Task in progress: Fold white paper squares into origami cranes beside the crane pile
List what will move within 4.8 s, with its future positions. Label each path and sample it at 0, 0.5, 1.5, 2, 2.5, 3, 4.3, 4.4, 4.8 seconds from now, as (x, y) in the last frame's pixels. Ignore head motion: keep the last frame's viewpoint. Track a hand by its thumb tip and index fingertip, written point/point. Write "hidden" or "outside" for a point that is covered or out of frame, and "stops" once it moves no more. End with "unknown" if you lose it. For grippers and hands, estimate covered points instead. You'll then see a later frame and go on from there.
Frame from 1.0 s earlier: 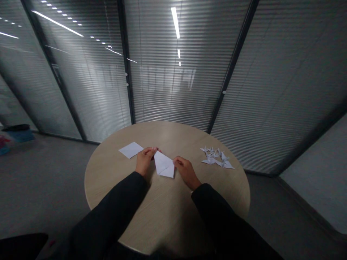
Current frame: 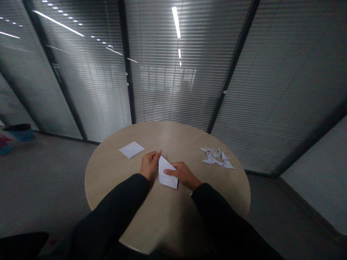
partly folded white origami paper: (168, 173) (168, 171) (166, 164) (168, 167) (168, 165) (169, 166) (165, 164) (164, 163) (170, 168)
left hand: (162, 151)/(162, 159) (160, 148)/(165, 154) (166, 153)/(158, 144) (169, 162)/(162, 145) (164, 162)/(160, 145) (167, 159)/(161, 145) (165, 153)/(165, 154) (164, 152)/(164, 153) (169, 157)/(170, 158)
right hand: (164, 172)/(166, 174) (165, 170)/(166, 172) (173, 160)/(168, 156) (172, 160)/(171, 159) (174, 158)/(171, 158) (174, 159)/(171, 158) (172, 161)/(171, 156) (173, 160)/(173, 158) (177, 157)/(175, 157)

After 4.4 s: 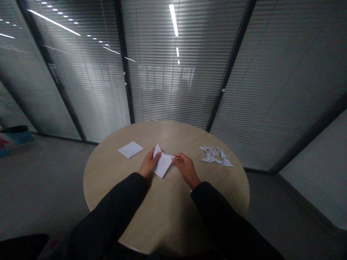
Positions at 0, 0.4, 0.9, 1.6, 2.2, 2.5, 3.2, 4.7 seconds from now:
partly folded white origami paper: (163, 162) (169, 167) (171, 168) (168, 165) (167, 164) (168, 164) (169, 164) (171, 170)
left hand: (163, 152)/(162, 152) (167, 156)/(169, 157) (169, 161)/(173, 155) (164, 155)/(167, 155) (163, 155)/(165, 155) (167, 156)/(166, 156) (169, 156)/(169, 154) (171, 162)/(168, 164)

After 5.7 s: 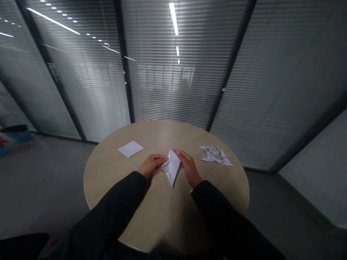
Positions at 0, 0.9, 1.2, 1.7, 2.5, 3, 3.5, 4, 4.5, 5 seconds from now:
partly folded white origami paper: (172, 167) (169, 161) (170, 160) (168, 166) (166, 165) (166, 160) (167, 161) (171, 166) (172, 173) (169, 170)
left hand: (169, 160)/(167, 161) (168, 155)/(166, 157) (167, 154)/(165, 156) (168, 158)/(165, 156) (168, 155)/(167, 155) (168, 154)/(166, 152) (161, 148)/(168, 152) (166, 158)/(169, 157) (171, 164)/(172, 162) (169, 160)/(167, 162)
right hand: (176, 153)/(173, 151) (169, 164)/(171, 149) (176, 161)/(173, 148) (173, 158)/(170, 155) (172, 159)/(167, 158) (171, 158)/(170, 154) (176, 154)/(174, 151) (171, 159)/(172, 153) (170, 160)/(171, 156) (172, 157)/(169, 158)

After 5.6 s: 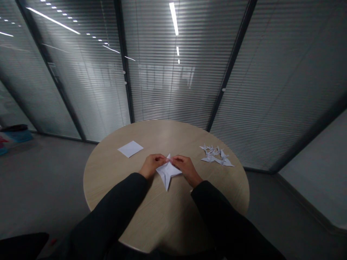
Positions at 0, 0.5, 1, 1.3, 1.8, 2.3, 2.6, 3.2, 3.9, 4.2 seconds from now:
partly folded white origami paper: (168, 172) (166, 176) (164, 176) (164, 175) (160, 165) (169, 153) (170, 153) (169, 155) (167, 152) (166, 154)
left hand: (171, 160)/(167, 162) (170, 161)/(168, 162) (169, 158)/(166, 161) (168, 157)/(164, 162) (160, 150)/(157, 155) (159, 146)/(163, 145) (167, 158)/(165, 151) (166, 159)/(167, 152) (163, 155)/(163, 146) (162, 155)/(162, 149)
right hand: (170, 160)/(170, 162) (168, 166)/(169, 166) (166, 167)/(166, 170) (166, 167)/(166, 170) (168, 162)/(164, 158) (174, 156)/(176, 151) (175, 156)/(176, 151) (172, 158)/(171, 149) (174, 156)/(172, 147) (173, 156)/(172, 151)

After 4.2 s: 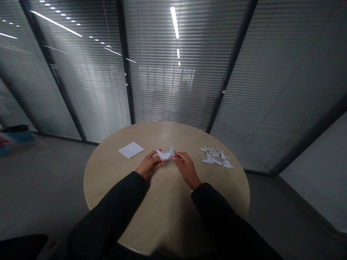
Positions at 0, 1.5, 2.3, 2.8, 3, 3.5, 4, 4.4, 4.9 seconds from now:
partly folded white origami paper: (166, 155) (169, 156) (169, 157) (170, 156) (170, 156) (171, 159) (171, 162) (176, 160) (173, 159)
left hand: (163, 157)/(162, 150) (164, 155)/(166, 153) (167, 156)/(165, 148) (167, 157)/(165, 152) (169, 159)/(168, 153) (169, 159)/(168, 155) (169, 156)/(168, 154) (171, 160)/(173, 155) (166, 155)/(165, 154)

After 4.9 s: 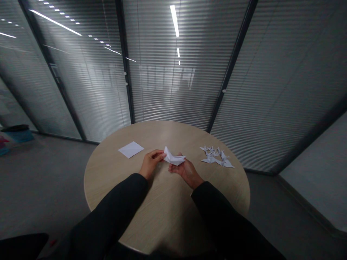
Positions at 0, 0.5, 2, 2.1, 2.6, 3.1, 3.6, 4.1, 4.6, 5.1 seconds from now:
partly folded white origami paper: (173, 158) (170, 157) (168, 162) (168, 162) (170, 162) (164, 161) (163, 165) (170, 163) (168, 158) (169, 163)
left hand: (167, 154)/(165, 153) (166, 154)/(164, 154) (168, 156)/(166, 157) (168, 155)/(166, 158) (165, 152)/(163, 159) (159, 148)/(157, 156) (162, 150)/(159, 158) (171, 162)/(170, 156) (169, 159)/(167, 154) (167, 158)/(169, 158)
right hand: (178, 154)/(172, 158) (170, 160)/(171, 155) (170, 161)/(165, 157) (170, 162)/(165, 157) (169, 163)/(166, 155) (171, 160)/(168, 159) (166, 164)/(164, 164) (172, 159)/(171, 156) (170, 159)/(176, 151) (172, 159)/(172, 152)

